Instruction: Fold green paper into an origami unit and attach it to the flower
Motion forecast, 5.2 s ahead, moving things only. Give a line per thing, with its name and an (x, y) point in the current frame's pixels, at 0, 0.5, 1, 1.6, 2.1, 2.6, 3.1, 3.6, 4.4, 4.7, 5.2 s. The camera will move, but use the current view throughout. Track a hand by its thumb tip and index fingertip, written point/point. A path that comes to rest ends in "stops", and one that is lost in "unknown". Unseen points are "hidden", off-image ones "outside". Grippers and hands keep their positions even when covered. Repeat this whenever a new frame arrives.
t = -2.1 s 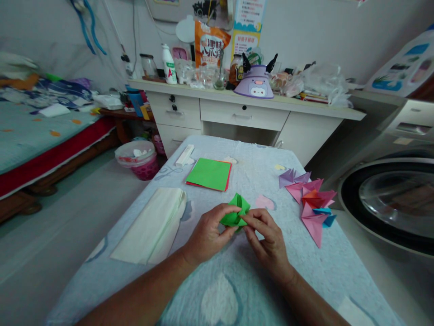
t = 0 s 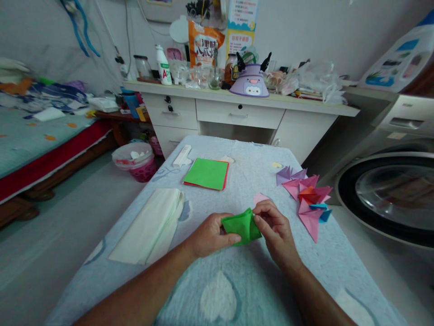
folded green origami paper: (242, 226) (238, 227) (235, 217) (233, 212) (233, 212) (233, 211) (232, 208) (236, 214) (238, 220) (238, 221) (240, 225)
left hand: (242, 240)/(242, 234) (237, 229)/(238, 226) (229, 208)/(233, 208) (225, 204)/(232, 207) (225, 206)/(232, 207) (224, 205)/(230, 209) (222, 203)/(228, 207) (237, 220)/(236, 214) (240, 225)/(239, 224) (241, 231)/(242, 225) (243, 237)/(243, 233)
right hand: (255, 216)/(254, 217) (254, 215)/(253, 216) (251, 218)/(253, 215) (249, 217)/(249, 219) (250, 216)/(248, 217) (252, 215)/(249, 219) (251, 217)/(250, 212) (250, 214)/(249, 215) (245, 217)/(248, 223) (243, 217)/(248, 224) (249, 211)/(252, 222)

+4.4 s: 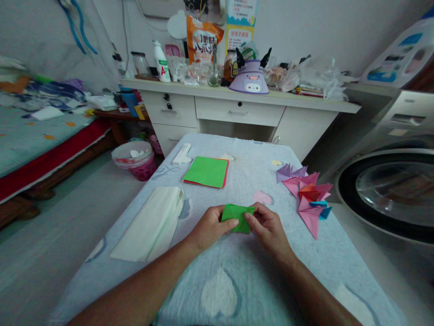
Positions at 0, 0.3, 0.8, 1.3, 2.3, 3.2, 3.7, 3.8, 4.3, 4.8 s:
folded green origami paper: (238, 217) (238, 218) (240, 223) (238, 210) (235, 209) (236, 206) (238, 210) stops
left hand: (240, 222)/(239, 222) (241, 228)/(242, 223) (243, 234)/(243, 230) (241, 221)/(241, 222) (240, 221)/(242, 215) (230, 215)/(227, 198) (229, 215)/(231, 213) (229, 216)/(231, 216) (228, 215)/(233, 207) (229, 216)/(237, 209)
right hand: (245, 214)/(248, 220) (243, 215)/(248, 221) (249, 208)/(252, 219) (239, 219)/(236, 217) (255, 210)/(254, 205) (246, 217)/(246, 205) (247, 216)/(249, 204) (248, 216)/(248, 205) (249, 218)/(247, 210) (249, 217)/(247, 214)

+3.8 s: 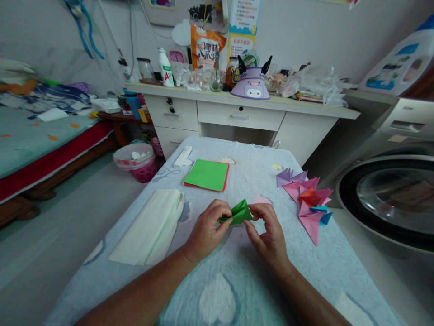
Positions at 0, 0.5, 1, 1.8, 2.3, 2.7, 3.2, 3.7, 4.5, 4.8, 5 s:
folded green origami paper: (239, 213) (238, 214) (238, 214) (237, 215) (231, 208) (230, 209) (233, 209) (232, 211) stops
left hand: (228, 219)/(230, 220) (228, 219)/(233, 211) (229, 220)/(236, 213) (231, 224)/(240, 220) (231, 216)/(232, 214) (231, 216)/(232, 214) (232, 221)/(237, 217) stops
right hand: (247, 220)/(248, 209) (248, 222)/(247, 214) (248, 221)/(246, 218) (247, 224)/(242, 220) (253, 219)/(254, 210) (251, 221)/(247, 212) (249, 224)/(243, 211) (247, 226)/(238, 211) (250, 222)/(242, 215) (250, 223)/(242, 212) (250, 224)/(240, 212)

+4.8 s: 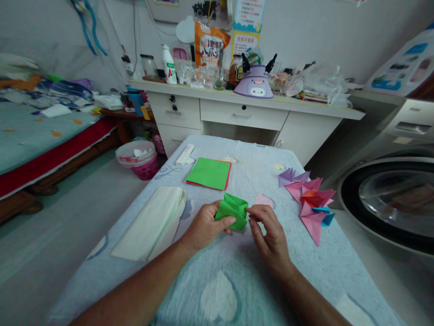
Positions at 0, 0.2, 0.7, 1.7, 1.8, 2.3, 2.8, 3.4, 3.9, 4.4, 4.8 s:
folded green origami paper: (233, 211) (233, 212) (232, 211) (232, 214) (231, 214) (232, 212) (233, 212) (233, 211) (236, 217) (235, 220) (236, 225)
left hand: (238, 220)/(237, 216) (238, 220)/(237, 217) (236, 221)/(236, 214) (238, 223)/(238, 215) (236, 222)/(237, 214) (234, 222)/(236, 221) (234, 223)/(237, 223) (236, 225)/(236, 224) (237, 230)/(237, 229) (236, 234)/(239, 232) (235, 235)/(244, 233)
right hand: (253, 222)/(244, 211) (252, 223)/(242, 211) (252, 222)/(246, 209) (250, 226)/(240, 215) (249, 226)/(240, 216) (245, 226)/(237, 218) (246, 227)/(235, 220) (245, 228)/(238, 221) (246, 217)/(242, 224) (243, 220)/(242, 226) (243, 221)/(244, 226)

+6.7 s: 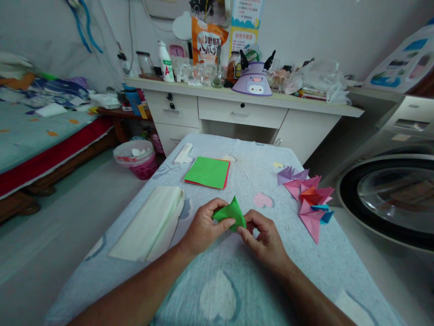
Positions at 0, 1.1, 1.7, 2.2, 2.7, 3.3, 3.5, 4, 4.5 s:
folded green origami paper: (231, 214) (231, 219) (229, 219) (229, 219) (238, 228) (234, 220) (237, 219) (239, 221) (236, 225)
left hand: (234, 220)/(230, 212) (238, 226)/(233, 222) (236, 222)/(236, 223) (236, 219)/(237, 223) (234, 224)/(241, 217) (231, 210)/(225, 210) (237, 217)/(231, 207) (238, 218)/(231, 224) (229, 205)/(226, 220)
right hand: (238, 228)/(243, 233) (241, 233)/(242, 237) (241, 229)/(240, 233) (241, 228)/(240, 230) (244, 221)/(243, 223) (242, 229)/(230, 220) (236, 227)/(232, 221) (236, 229)/(232, 226) (233, 233)/(227, 228)

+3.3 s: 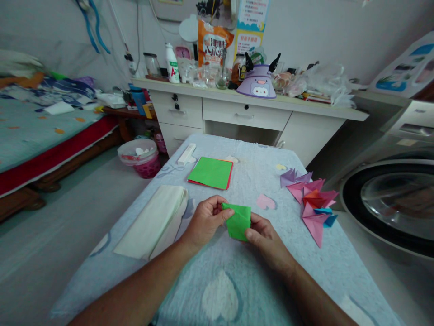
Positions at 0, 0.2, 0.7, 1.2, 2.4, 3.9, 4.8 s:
folded green origami paper: (237, 221) (241, 220) (243, 222) (240, 226) (236, 222) (232, 229) (230, 236)
left hand: (235, 211)/(228, 210) (240, 218)/(234, 208) (242, 219)/(234, 225) (232, 206)/(229, 221) (231, 212)/(232, 218) (231, 208)/(230, 219) (235, 214)/(227, 224)
right hand: (246, 230)/(234, 221) (239, 228)/(235, 222) (239, 230)/(236, 227) (237, 234)/(231, 229) (242, 229)/(241, 228) (238, 233)/(238, 237) (235, 238)/(235, 241)

